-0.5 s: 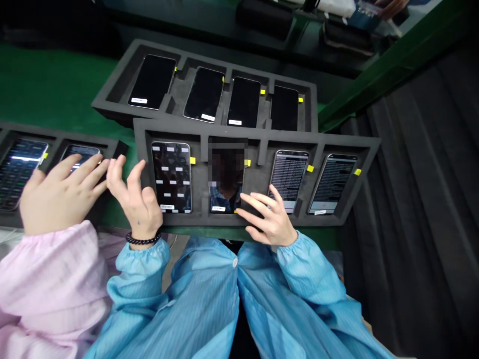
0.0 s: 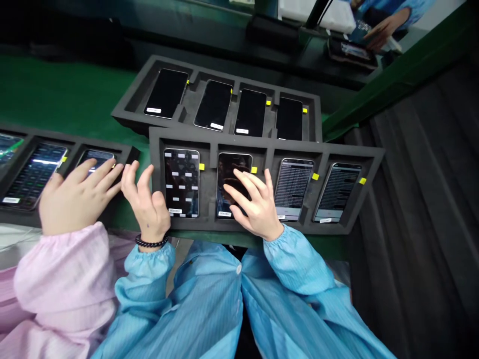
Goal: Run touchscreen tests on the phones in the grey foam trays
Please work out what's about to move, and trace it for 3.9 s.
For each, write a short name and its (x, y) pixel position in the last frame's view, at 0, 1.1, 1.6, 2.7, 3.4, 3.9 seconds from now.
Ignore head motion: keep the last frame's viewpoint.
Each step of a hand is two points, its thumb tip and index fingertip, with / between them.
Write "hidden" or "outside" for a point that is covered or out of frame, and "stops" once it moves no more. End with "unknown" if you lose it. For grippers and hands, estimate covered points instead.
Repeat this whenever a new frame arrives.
left hand: (158, 192)/(151, 165) (52, 167)/(91, 152) (53, 166)/(93, 154) (48, 166)/(90, 156) stops
right hand: (230, 202)/(223, 187) (194, 179)/(190, 162) (178, 194)/(171, 177) (183, 214)/(174, 198) (196, 226)/(192, 216) (175, 233)/(169, 217)

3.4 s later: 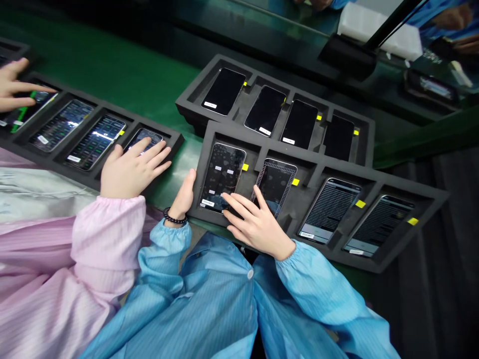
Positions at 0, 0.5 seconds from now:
right hand: (227, 225)/(223, 213) (206, 226)/(203, 209)

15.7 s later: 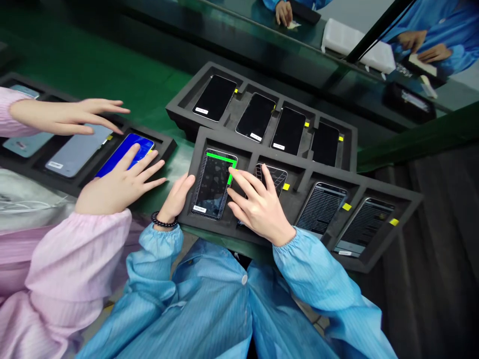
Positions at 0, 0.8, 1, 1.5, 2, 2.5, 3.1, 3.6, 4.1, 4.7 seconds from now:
left hand: (181, 172)/(192, 167) (193, 174)/(204, 172) (194, 174)/(204, 171) (193, 173)/(203, 171) (193, 173)/(203, 171) (190, 171)/(204, 172) (177, 170)/(204, 169) (178, 170)/(204, 167) (178, 169)/(204, 169) (174, 177)/(187, 166)
right hand: (230, 201)/(228, 193) (224, 218)/(220, 207) (217, 234)/(215, 222) (217, 233)/(214, 223) (207, 233)/(205, 221) (192, 228)/(192, 215) (191, 216)/(193, 208) (200, 187)/(200, 179) (209, 165)/(204, 155) (290, 222)/(276, 218)

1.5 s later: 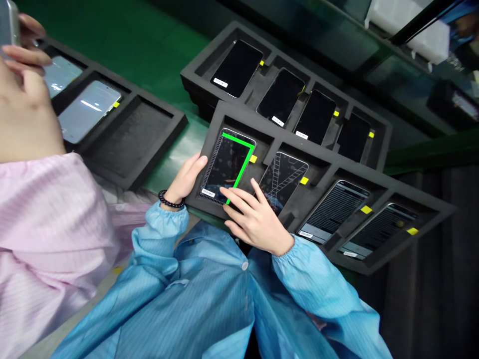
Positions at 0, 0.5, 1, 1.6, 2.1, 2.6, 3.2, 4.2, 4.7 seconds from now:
left hand: (206, 155)/(215, 153) (206, 154)/(216, 154) (203, 152)/(216, 154) (190, 149)/(217, 152) (190, 149)/(217, 150) (190, 148)/(216, 152) (185, 156)/(199, 146) (175, 169)/(188, 161) (175, 168)/(189, 160)
right hand: (225, 220)/(223, 210) (215, 218)/(214, 206) (200, 211)/(201, 199) (201, 200)/(203, 191) (214, 170)/(213, 162) (227, 147)/(221, 135) (306, 219)/(292, 213) (293, 199)/(296, 181) (293, 203)/(298, 180)

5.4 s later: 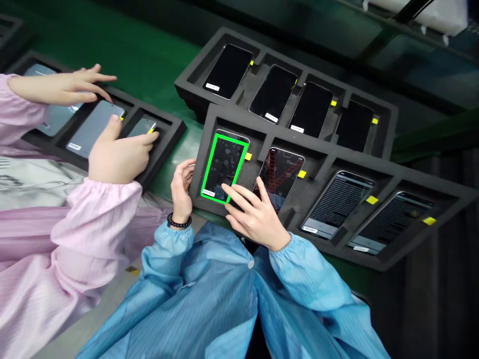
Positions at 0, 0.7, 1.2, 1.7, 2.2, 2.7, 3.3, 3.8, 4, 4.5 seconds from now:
right hand: (227, 214)/(224, 209) (312, 181)/(306, 165) (309, 183)/(304, 168) (302, 180)/(299, 163) (289, 193)/(284, 180) (264, 215)/(259, 204) (263, 215)/(257, 202) (269, 170)/(269, 156) (270, 173)/(268, 158) (273, 190)/(270, 176)

